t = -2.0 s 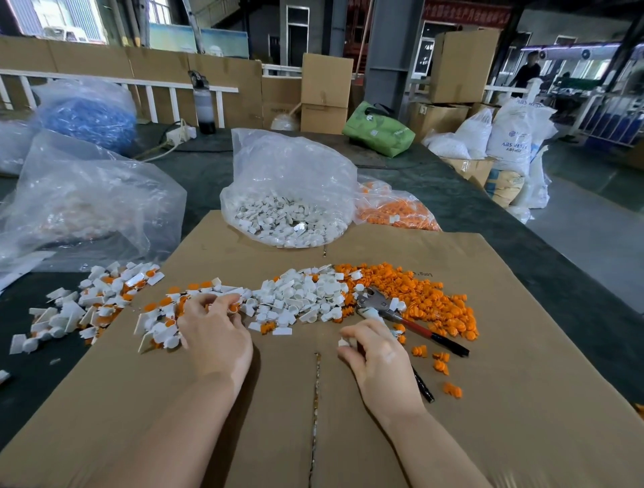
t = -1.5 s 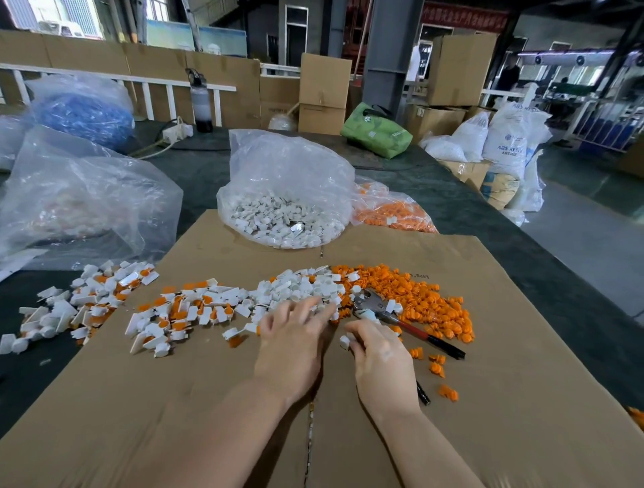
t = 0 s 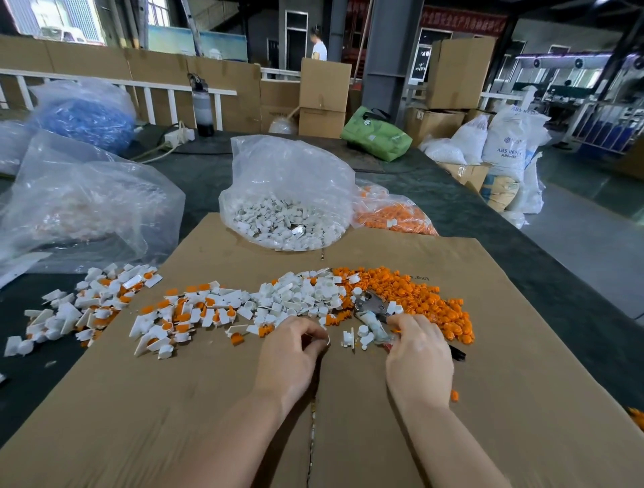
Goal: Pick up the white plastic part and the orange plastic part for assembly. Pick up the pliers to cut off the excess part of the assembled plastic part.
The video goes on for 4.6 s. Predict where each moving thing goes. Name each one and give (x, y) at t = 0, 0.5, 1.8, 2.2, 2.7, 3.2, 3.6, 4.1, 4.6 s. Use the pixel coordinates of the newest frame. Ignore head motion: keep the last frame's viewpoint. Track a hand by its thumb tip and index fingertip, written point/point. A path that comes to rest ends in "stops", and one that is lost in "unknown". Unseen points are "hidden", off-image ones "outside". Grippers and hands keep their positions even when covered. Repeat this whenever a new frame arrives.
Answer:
red and black handled pliers: (380, 317) (380, 317) (380, 317) (380, 317) (380, 317) (380, 317) (380, 317) (381, 318) (365, 336)
white plastic part: (326, 340) (327, 333) (329, 331) (333, 336) (330, 333) (328, 332) (326, 330) (323, 323) (321, 302)
orange plastic part: hidden (390, 324) (342, 332) (340, 341) (336, 338) (336, 336) (336, 336) (332, 327) (327, 303)
left hand: (326, 335)/(330, 335) (334, 337)/(332, 322) (329, 328)/(330, 330) (334, 334)/(336, 335) (327, 327)/(333, 327) (334, 331)/(334, 330) (330, 329)/(326, 326) (328, 323)/(325, 324) (324, 302)/(322, 306)
right hand: (404, 343)/(391, 325) (394, 325)/(384, 306) (345, 338)/(352, 349) (343, 347)/(353, 359) (334, 348)/(335, 325) (337, 344)/(331, 327) (373, 327)/(400, 305) (378, 323)/(398, 315) (355, 317)/(357, 347)

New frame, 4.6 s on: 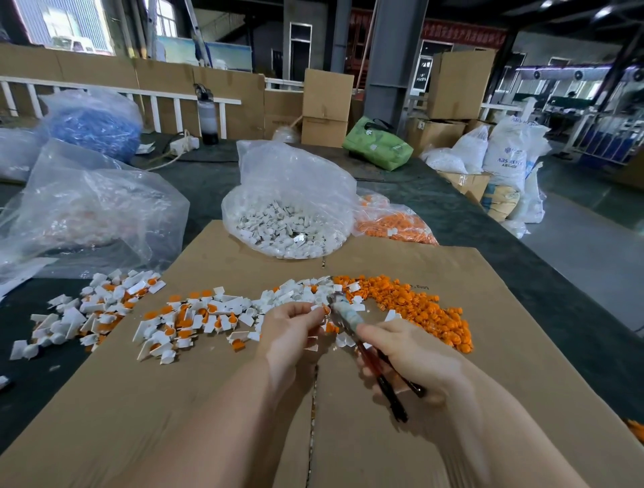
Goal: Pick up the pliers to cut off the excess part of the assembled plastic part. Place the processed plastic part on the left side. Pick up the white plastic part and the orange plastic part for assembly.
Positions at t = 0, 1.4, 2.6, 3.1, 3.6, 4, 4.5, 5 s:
red and black handled pliers: (363, 344) (361, 340) (386, 326) (392, 330) stops
white plastic part: (321, 310) (316, 305) (316, 330) (323, 337) (324, 347) (321, 339) (237, 326) hidden
orange plastic part: (327, 311) (322, 305) (317, 339) (325, 344) (325, 351) (319, 346) (243, 323) hidden
left hand: (324, 310)/(322, 313) (318, 309)/(317, 312) (307, 326)/(319, 322) (328, 352)/(333, 325) (332, 350)/(338, 328) (326, 349)/(330, 324) (249, 322)/(252, 316) (259, 323)/(261, 309)
right hand: (354, 325)/(356, 355) (370, 368)/(360, 352) (371, 338)/(397, 313) (334, 342)/(330, 341) (333, 355)/(331, 354) (353, 346)/(343, 338) (360, 350)/(349, 341) (354, 351)/(348, 344)

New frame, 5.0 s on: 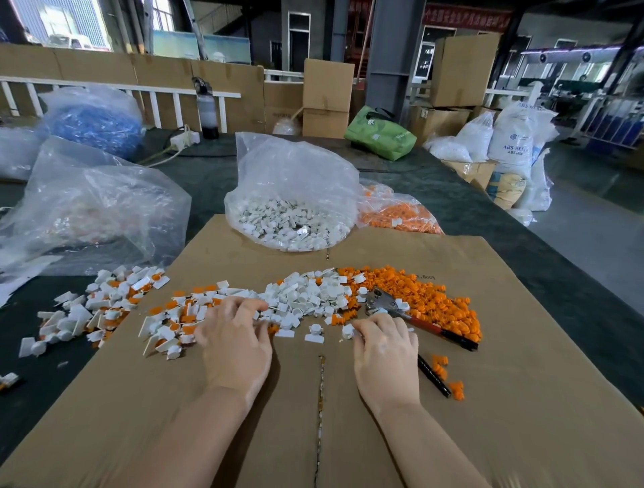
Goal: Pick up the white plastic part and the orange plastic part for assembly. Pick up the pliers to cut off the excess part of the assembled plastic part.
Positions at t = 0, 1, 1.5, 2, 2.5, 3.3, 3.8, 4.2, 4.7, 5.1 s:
white plastic part: (315, 335) (323, 326) (326, 329) (330, 327) (331, 328) (329, 326) (328, 327) (328, 325) (330, 322) (330, 320)
orange plastic part: hidden (337, 320) (340, 323) (344, 327) (339, 332) (334, 333) stops
left hand: (264, 317)/(265, 302) (326, 324)/(320, 332) (328, 332)/(322, 339) (334, 324)/(338, 322) (334, 331)/(332, 326) (323, 325)/(330, 316) (334, 327)/(332, 318) stops
right hand: (360, 343)/(354, 336) (345, 340)/(340, 318) (351, 332)/(335, 311) (349, 328)/(342, 327) (342, 332)/(347, 341) (333, 339)/(333, 317) (339, 334)/(330, 315) (368, 325)/(372, 308) (395, 330)/(417, 321) (396, 329)/(415, 321)

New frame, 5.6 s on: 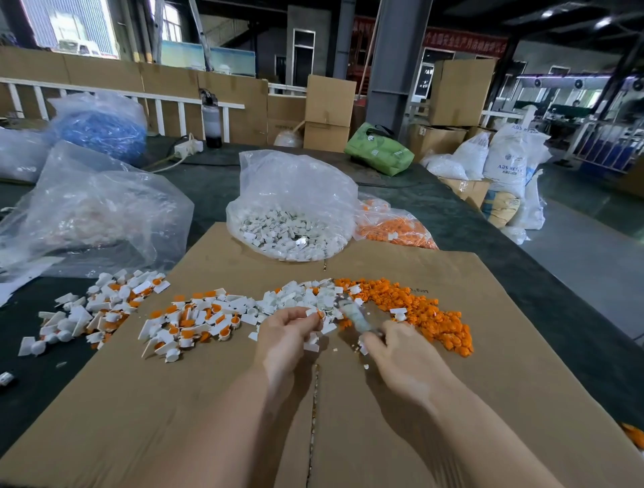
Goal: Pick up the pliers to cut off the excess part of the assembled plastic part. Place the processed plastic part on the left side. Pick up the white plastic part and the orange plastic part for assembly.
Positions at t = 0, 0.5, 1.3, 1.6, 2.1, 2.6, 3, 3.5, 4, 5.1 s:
red and black handled pliers: (364, 330) (342, 350) (352, 336) (385, 331) (391, 334) stops
white plastic part: (313, 313) (304, 313) (297, 315) (316, 331) (323, 341) (322, 345) (324, 350) (243, 327) hidden hidden
orange plastic part: (320, 315) (310, 313) (304, 317) (317, 340) (324, 351) (324, 353) (323, 357) (250, 323) hidden hidden
white plastic part: hidden hidden hidden hidden hidden hidden hidden (310, 342) (310, 342) (323, 339)
left hand: (319, 318)/(316, 319) (306, 315)/(306, 316) (302, 317)/(300, 317) (310, 325)/(318, 317) (321, 344)/(332, 333) (329, 356)/(335, 336) (334, 358)/(333, 338) (254, 321)/(255, 317) (270, 328)/(268, 330) (320, 329)/(330, 327)
right hand: (366, 329)/(375, 348) (343, 345)/(344, 373) (343, 335)/(356, 351) (377, 335)/(402, 330) (330, 356)/(329, 354) (334, 358)/(328, 349) (331, 359)/(331, 359) (345, 355)/(339, 354) (346, 357)/(339, 356) (342, 346)/(338, 346)

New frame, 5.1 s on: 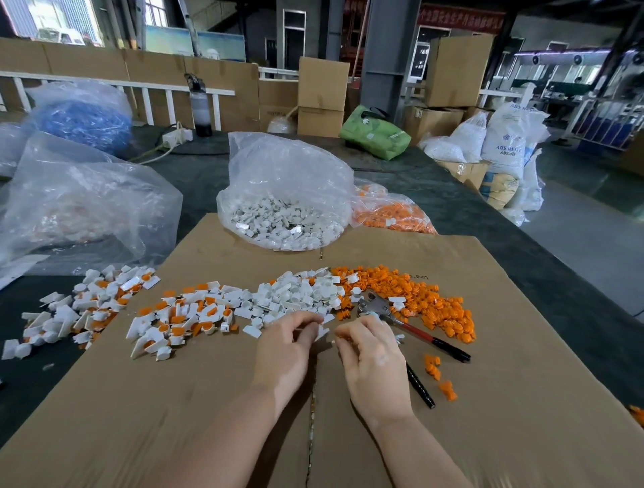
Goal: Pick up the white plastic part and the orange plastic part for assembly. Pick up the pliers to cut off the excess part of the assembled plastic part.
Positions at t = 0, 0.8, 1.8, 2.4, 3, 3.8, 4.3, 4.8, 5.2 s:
red and black handled pliers: (390, 323) (390, 323) (390, 323) (390, 323) (387, 321) (346, 338) (346, 328) (378, 318) (386, 317)
white plastic part: (321, 331) (327, 330) (323, 329) (324, 329) (323, 320) (301, 300) (304, 301) (304, 313) (318, 325)
orange plastic part: hidden (337, 330) (329, 335) (332, 334) (328, 326) (308, 301) (312, 302) (309, 318) (318, 335)
left hand: (317, 321)/(328, 318) (325, 331)/(327, 333) (320, 330)/(326, 325) (329, 329)/(329, 323) (323, 322)/(324, 315) (305, 302)/(305, 300) (308, 302)/(309, 300) (301, 311)/(307, 305) (309, 319)/(317, 317)
right hand: (340, 337)/(337, 338) (339, 333)/(339, 341) (330, 344)/(335, 328) (335, 342)/(328, 324) (389, 327)/(407, 324) (343, 326)/(346, 355) (334, 319)/(358, 342) (369, 323)/(388, 312) (377, 329)/(404, 311)

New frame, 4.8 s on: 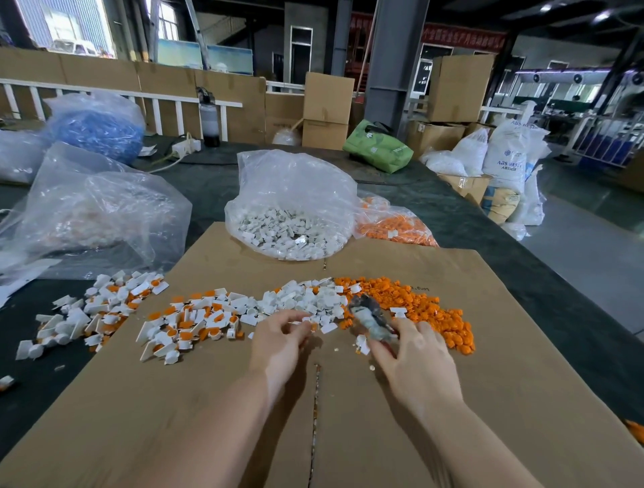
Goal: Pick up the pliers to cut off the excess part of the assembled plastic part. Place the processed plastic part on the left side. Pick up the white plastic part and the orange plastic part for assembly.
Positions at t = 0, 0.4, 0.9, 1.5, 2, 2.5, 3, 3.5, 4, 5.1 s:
red and black handled pliers: (380, 327) (388, 327) (394, 328) stops
white plastic part: (308, 321) (322, 333) (324, 341) (323, 349) (324, 344) (321, 347) (326, 341) (316, 336) hidden hidden
orange plastic part: (313, 326) (322, 343) (325, 350) (322, 355) (323, 352) (321, 354) (323, 348) (315, 343) hidden hidden
left hand: (305, 319)/(311, 314) (313, 327)/(321, 326) (335, 356)/(335, 330) (337, 355)/(333, 335) (334, 354)/(330, 335) (336, 360)/(331, 339) (331, 359)/(321, 346) (323, 346)/(320, 335) (235, 321)/(248, 310) (322, 344)/(330, 330)
right hand: (371, 333)/(390, 322) (379, 339)/(405, 321) (331, 354)/(328, 354) (332, 360)/(335, 361) (333, 353)/(333, 350) (334, 350)/(325, 353) (358, 347)/(345, 339) (367, 352)/(355, 339) (370, 356)/(361, 338) (354, 337)/(348, 323)

